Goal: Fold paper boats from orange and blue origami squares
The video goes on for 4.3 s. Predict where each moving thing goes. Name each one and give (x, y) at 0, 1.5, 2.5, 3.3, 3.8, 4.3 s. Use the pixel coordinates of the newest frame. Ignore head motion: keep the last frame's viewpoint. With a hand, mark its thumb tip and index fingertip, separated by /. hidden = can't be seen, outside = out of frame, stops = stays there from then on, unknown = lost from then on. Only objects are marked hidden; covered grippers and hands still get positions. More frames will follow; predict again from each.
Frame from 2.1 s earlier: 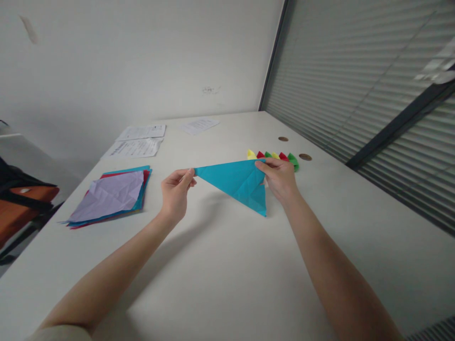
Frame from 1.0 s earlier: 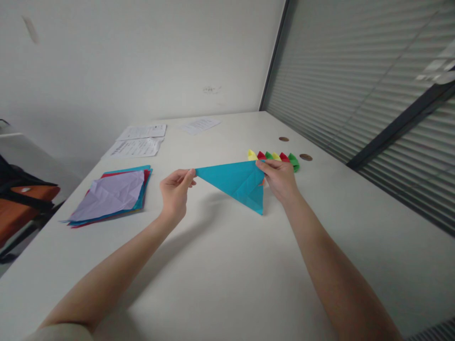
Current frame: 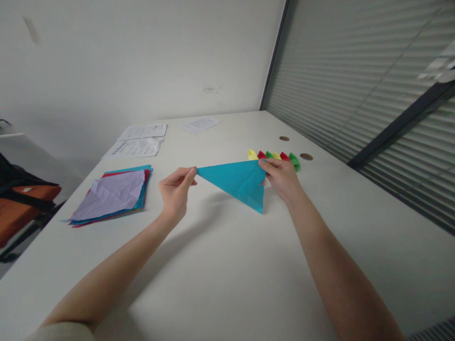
blue origami paper: (242, 180) (226, 209) (228, 207) (207, 178) stops
left hand: (196, 171)/(196, 172) (218, 193)/(219, 197) (220, 194)/(221, 198) (189, 164)/(190, 165) stops
right hand: (257, 162)/(256, 164) (227, 185)/(224, 189) (228, 183)/(224, 187) (253, 172)/(255, 171) (258, 166)/(262, 155) (259, 166)/(257, 162)

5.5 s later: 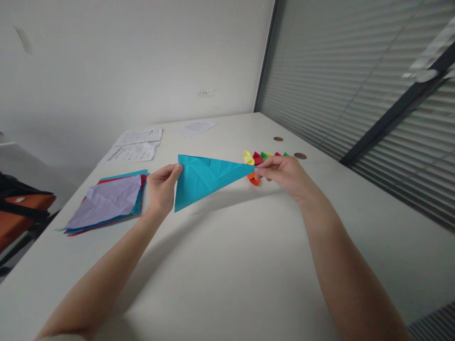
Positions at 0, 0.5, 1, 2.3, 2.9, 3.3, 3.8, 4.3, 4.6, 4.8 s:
blue origami paper: (203, 178) (201, 180) (205, 206) (204, 220) (203, 221) (211, 210) (211, 218) stops
left hand: (181, 166)/(182, 169) (180, 165)/(181, 167) (201, 187)/(200, 191) (206, 202)/(206, 202) (208, 202)/(206, 200) (210, 193)/(209, 195) stops
right hand: (251, 170)/(257, 172) (249, 172)/(257, 176) (232, 198)/(230, 194) (208, 226)/(210, 204) (208, 225)/(209, 203) (214, 186)/(214, 189) stops

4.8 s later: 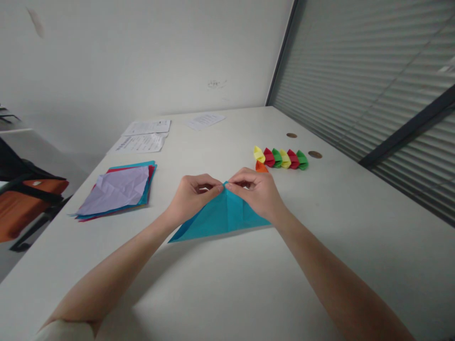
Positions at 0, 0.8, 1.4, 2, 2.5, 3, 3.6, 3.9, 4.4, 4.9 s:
blue origami paper: (224, 215) (225, 216) (225, 216) (223, 217) (220, 217) (215, 209) (215, 211) (215, 210) (223, 207) (224, 209)
left hand: (224, 188)/(224, 191) (225, 187)/(223, 192) (225, 187)/(223, 192) (222, 192)/(222, 196) (214, 191)/(216, 192) (207, 192)/(209, 193) (207, 191)/(208, 192) (207, 191)/(208, 192) (214, 211)/(222, 210) (211, 209)/(221, 200)
right hand: (226, 185)/(226, 188) (226, 184)/(226, 186) (227, 184)/(225, 188) (227, 189)/(226, 190) (224, 193)/(221, 190) (206, 261)/(205, 222) (209, 274)/(205, 229) (209, 274)/(208, 225) (208, 273)/(208, 226) (208, 270)/(208, 225)

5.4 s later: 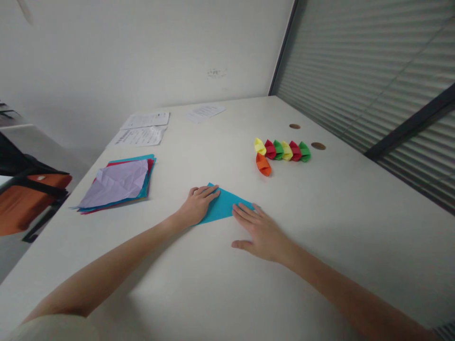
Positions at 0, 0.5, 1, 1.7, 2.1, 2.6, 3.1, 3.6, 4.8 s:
blue origami paper: (218, 207) (220, 205) (215, 211) (205, 205) (205, 208) (205, 208) (208, 193) (209, 189) (215, 189)
left hand: (210, 201)/(220, 193) (210, 201)/(220, 193) (211, 203)/(218, 199) (221, 249)/(221, 218) (206, 260)/(200, 226) (205, 243)/(201, 231) (222, 235)/(216, 206) (220, 227)/(216, 203) (218, 226)/(215, 203)
right hand: (233, 246)/(232, 212) (267, 211)/(261, 193) (215, 194)/(206, 186) (213, 197)/(208, 186) (213, 198)/(208, 185) (213, 197)/(208, 185) (214, 186)/(210, 177) (217, 187)/(211, 177) (242, 197)/(236, 181)

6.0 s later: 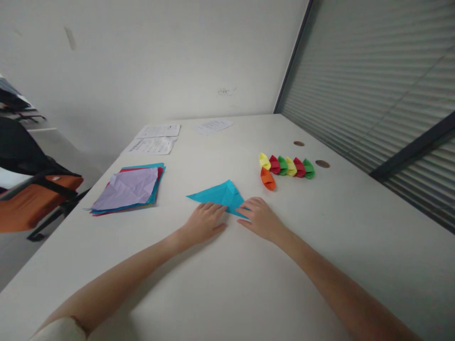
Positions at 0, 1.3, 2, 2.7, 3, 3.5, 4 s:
blue origami paper: (223, 195) (219, 199) (216, 198) (222, 208) (220, 206) (217, 195) (214, 211)
left hand: (224, 225)/(228, 209) (222, 221)/(223, 210) (213, 210)/(220, 207) (218, 211)/(219, 200) (215, 210)/(217, 202) (213, 201)/(214, 202) (208, 191)/(205, 185)
right hand: (239, 219)/(236, 213) (225, 224)/(224, 219) (225, 222)/(222, 211) (239, 208)/(229, 206) (238, 207)/(232, 200) (234, 207)/(235, 209) (227, 214)/(230, 219)

